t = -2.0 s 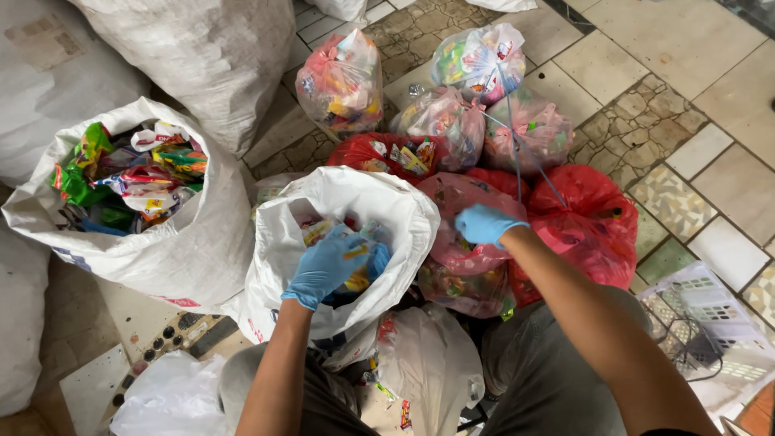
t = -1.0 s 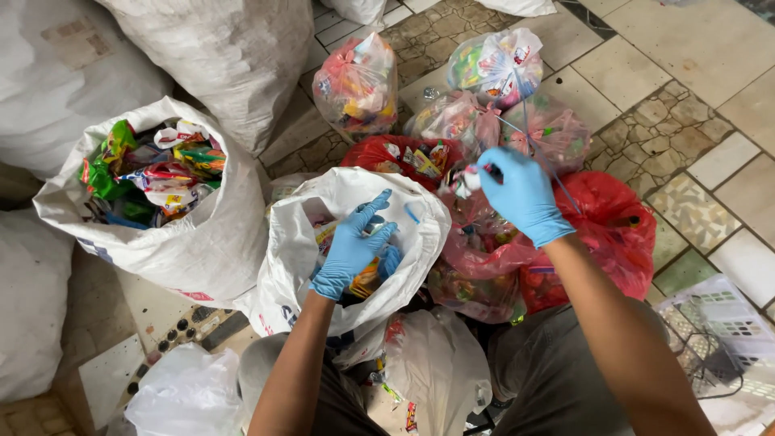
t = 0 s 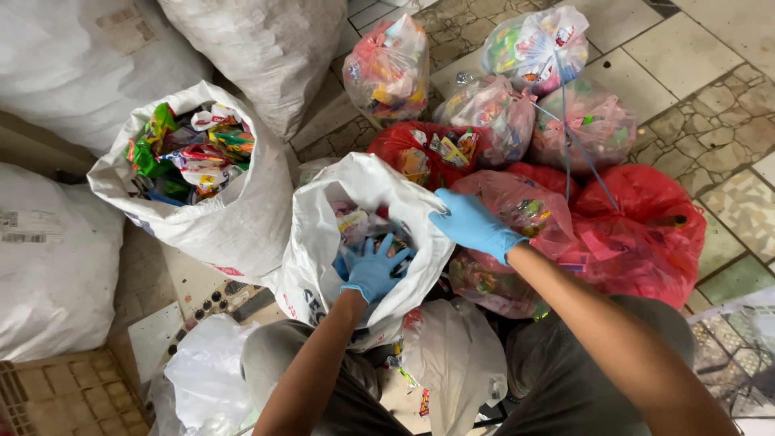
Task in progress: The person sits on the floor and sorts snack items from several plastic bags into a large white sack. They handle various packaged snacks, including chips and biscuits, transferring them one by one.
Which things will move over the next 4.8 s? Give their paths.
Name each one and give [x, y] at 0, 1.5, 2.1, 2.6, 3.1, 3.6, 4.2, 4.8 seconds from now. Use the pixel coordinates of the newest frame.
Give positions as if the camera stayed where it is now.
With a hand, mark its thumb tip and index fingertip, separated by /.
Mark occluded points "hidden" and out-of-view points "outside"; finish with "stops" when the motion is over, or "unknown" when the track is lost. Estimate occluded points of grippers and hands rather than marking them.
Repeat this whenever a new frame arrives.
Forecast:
white woven sack with rolled rim: [367, 248] [367, 231] [362, 255] stops
crumpled silvery clear wrapper: hidden hidden hidden hidden hidden [536, 217] [516, 165] [393, 255]
left hand: [405, 277]/[409, 251] [261, 192]/[257, 165] [388, 302]/[394, 260] [397, 282]/[395, 246] [422, 275]/[425, 250] [420, 264]/[423, 241] [445, 268]/[447, 223] [383, 251]/[382, 239]
right hand: [430, 219]/[445, 213] [467, 200]/[478, 203] [496, 227]/[509, 223] [510, 214]/[515, 209] [520, 208]/[516, 211] [552, 199]/[548, 200] [583, 156]/[565, 154] [519, 211]/[512, 209]

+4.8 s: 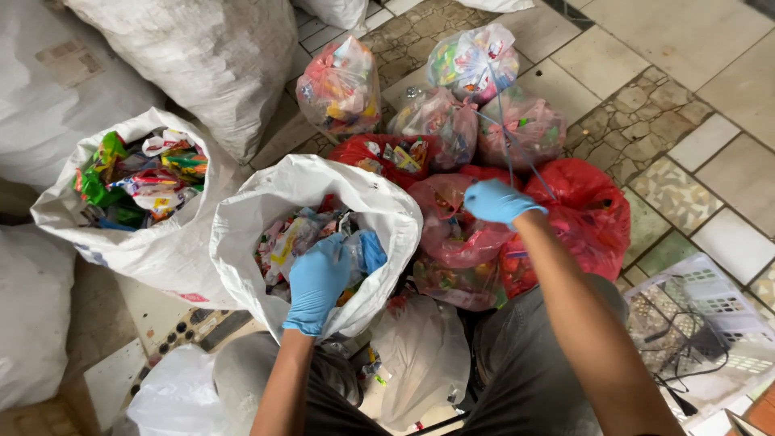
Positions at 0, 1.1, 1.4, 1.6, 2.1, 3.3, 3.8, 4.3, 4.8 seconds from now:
clear plastic pouch: hidden [414, 175] [358, 244] [348, 260] stops
left hand: [343, 251]/[341, 239] [399, 246]/[346, 180] [353, 226]/[354, 205] [330, 241]/[331, 224] [336, 242]/[337, 231] [371, 217]/[365, 208] [331, 234]/[329, 224] [332, 237]/[335, 228] [332, 236]/[337, 227]
right hand: [467, 202]/[461, 201] [451, 160]/[435, 158] [432, 195]/[419, 200] [456, 210]/[456, 217] [461, 247]/[454, 238] [391, 220]/[378, 205] [455, 228]/[448, 227] [460, 255]/[459, 247] [457, 243]/[457, 246]

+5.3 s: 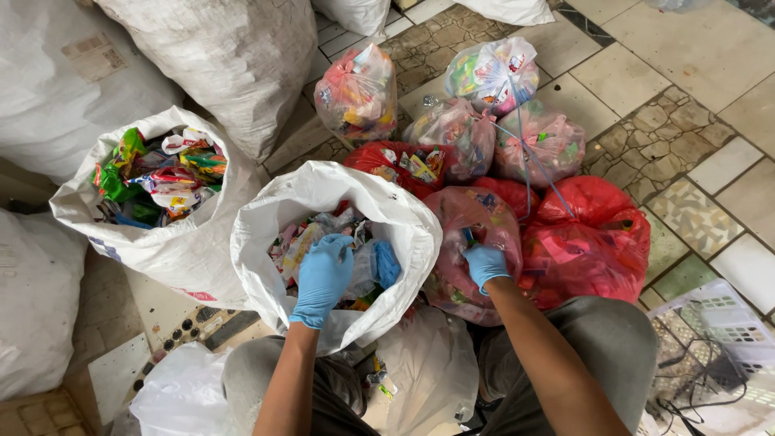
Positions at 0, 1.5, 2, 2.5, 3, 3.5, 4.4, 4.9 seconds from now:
white wrapper with red and orange print: hidden [457, 232] [469, 209] [338, 249] hidden hidden hidden hidden
left hand: [347, 249]/[351, 239] [347, 248]/[353, 235] [415, 256]/[412, 222] [345, 246]/[338, 229] [339, 243]/[341, 234] [339, 242]/[344, 234] [399, 249]/[392, 216] [334, 246]/[334, 234]
right hand: [473, 265]/[470, 258] [465, 237]/[471, 238] [492, 203]/[489, 195] [468, 226]/[464, 226] [458, 259]/[449, 243] [446, 259]/[449, 254] [418, 234]/[410, 220] [486, 202]/[476, 201]

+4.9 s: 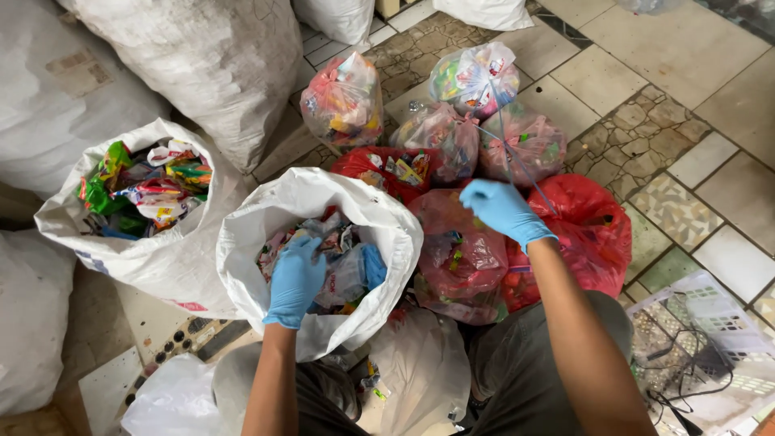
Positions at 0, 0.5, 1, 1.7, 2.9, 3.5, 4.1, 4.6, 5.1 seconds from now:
crinkled transparent wrapper: hidden hidden hidden [401, 236] [344, 273] [344, 273] [344, 273] hidden hidden
small blue sachet: hidden hidden hidden hidden hidden hidden hidden [360, 241] [302, 222]
left hand: [321, 251]/[320, 239] [324, 252]/[330, 241] [328, 252]/[334, 242] [386, 257]/[377, 218] [331, 252]/[331, 241] [328, 253]/[329, 242] [317, 249]/[323, 240] [369, 238]/[362, 225] [331, 241]/[330, 233]
right hand: [468, 202]/[458, 202] [457, 248]/[462, 245] [451, 234]/[460, 240] [431, 232]/[420, 233] [453, 253]/[455, 242] [446, 252]/[447, 242] [447, 228]/[460, 233] [412, 244]/[386, 231] [432, 245]/[439, 244]

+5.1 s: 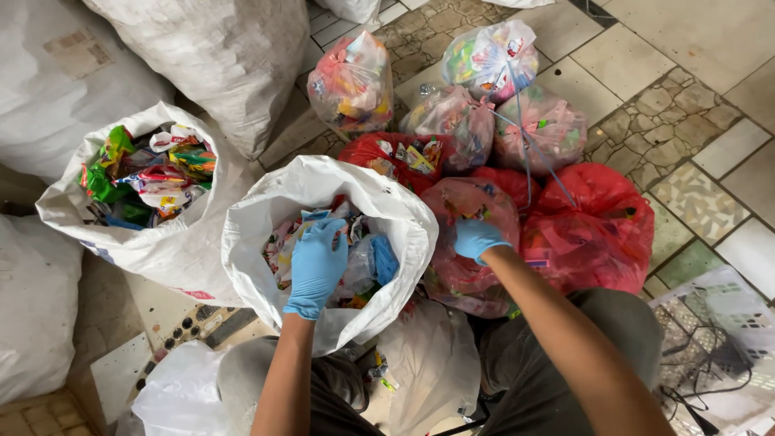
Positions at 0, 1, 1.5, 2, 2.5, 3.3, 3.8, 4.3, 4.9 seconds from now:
orange and yellow snack wrapper: hidden [476, 235] [407, 219] [358, 273] [358, 273] hidden hidden hidden hidden
bright green wrapper: hidden hidden hidden hidden hidden [462, 220] [482, 226] [496, 204] [489, 180]
left hand: [344, 233]/[343, 225] [346, 232]/[352, 212] [391, 253]/[374, 203] [352, 236]/[347, 214] [355, 231]/[359, 225] [359, 233]/[365, 228] [356, 239]/[365, 229] [356, 266]/[366, 251] [419, 268]/[426, 253]
right hand: [447, 236]/[454, 235] [471, 218]/[463, 213] [431, 209]/[421, 176] [473, 242]/[463, 235] [506, 225]/[496, 220] [470, 215]/[479, 211] [497, 211]/[491, 211] [513, 190]/[507, 188] [510, 173]/[498, 175]

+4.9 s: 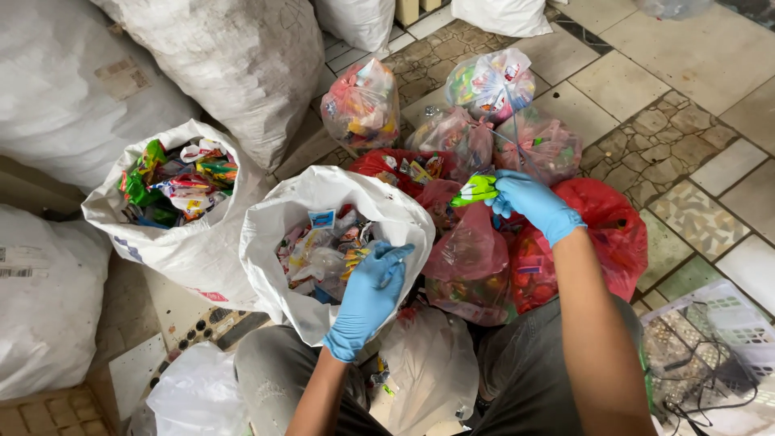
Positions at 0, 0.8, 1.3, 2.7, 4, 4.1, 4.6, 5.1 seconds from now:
open translucent pink plastic bag: [465, 240] [468, 237] [495, 222] stops
bright green wrapper: [476, 190] [349, 248] [353, 247] [355, 249] [344, 249] [344, 249] hidden hidden
small yellow wrapper: hidden hidden hidden hidden [435, 246] [417, 251] [339, 239] hidden
left hand: [406, 262]/[412, 248] [352, 255]/[352, 238] [352, 247]/[355, 233] [358, 248]/[362, 239] [423, 250]/[434, 221] [406, 251]/[415, 225] [351, 237]/[345, 216] [353, 237]/[354, 229]
right hand: [494, 184]/[484, 186] [481, 226]/[491, 228] [518, 228]/[524, 221] [501, 235]/[502, 235] [439, 222]/[433, 228] [443, 219]/[438, 228] [467, 218]/[463, 211] [466, 223]/[471, 220]

